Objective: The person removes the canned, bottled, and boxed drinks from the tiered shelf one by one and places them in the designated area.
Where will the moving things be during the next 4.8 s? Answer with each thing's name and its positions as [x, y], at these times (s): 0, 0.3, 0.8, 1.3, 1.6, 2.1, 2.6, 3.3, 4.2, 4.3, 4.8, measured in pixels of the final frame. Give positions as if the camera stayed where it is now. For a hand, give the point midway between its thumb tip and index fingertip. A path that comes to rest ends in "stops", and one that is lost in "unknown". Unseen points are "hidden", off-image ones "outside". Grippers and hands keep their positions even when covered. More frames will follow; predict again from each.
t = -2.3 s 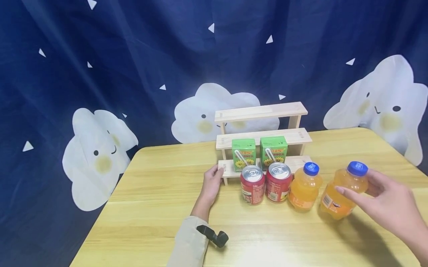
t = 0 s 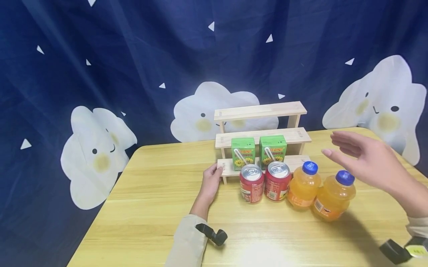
green drink carton with straw: [272, 151] [272, 151] [272, 151] [273, 150] [272, 150] [273, 150] [273, 149] [284, 134] [277, 155] [277, 160] [272, 184]
right hand: [329, 143] [305, 130] [276, 134] [276, 144] [275, 148] [276, 149] [276, 147] [286, 129] [281, 149] [280, 155] [274, 179]

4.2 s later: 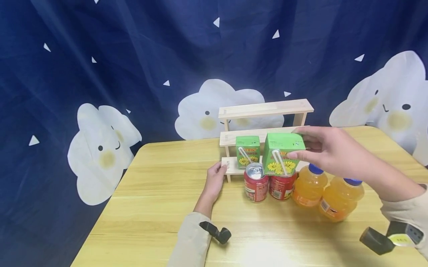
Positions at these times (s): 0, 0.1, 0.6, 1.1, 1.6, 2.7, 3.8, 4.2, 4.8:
green drink carton with straw: [283, 154] [282, 160] [277, 184] [267, 205] [266, 209] stops
right hand: [286, 148] [285, 155] [279, 179] [269, 202] [267, 205] [268, 205] [268, 172] [260, 155] [254, 142]

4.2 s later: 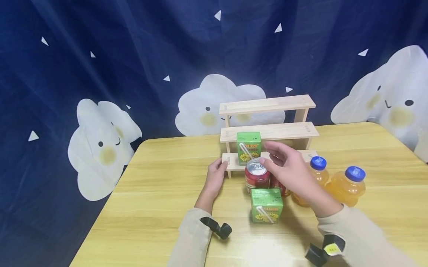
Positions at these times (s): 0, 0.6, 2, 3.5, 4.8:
green drink carton with straw: [249, 147] [249, 147] [247, 146] [275, 146] [313, 187]
right hand: [261, 152] [255, 139] [247, 139] [279, 136] [322, 181]

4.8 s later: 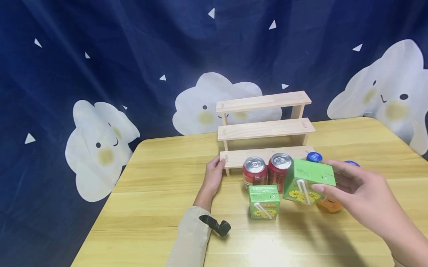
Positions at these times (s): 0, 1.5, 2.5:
green drink carton with straw: [308, 182] [301, 205] [301, 205]
right hand: [318, 177] [308, 198] [308, 199]

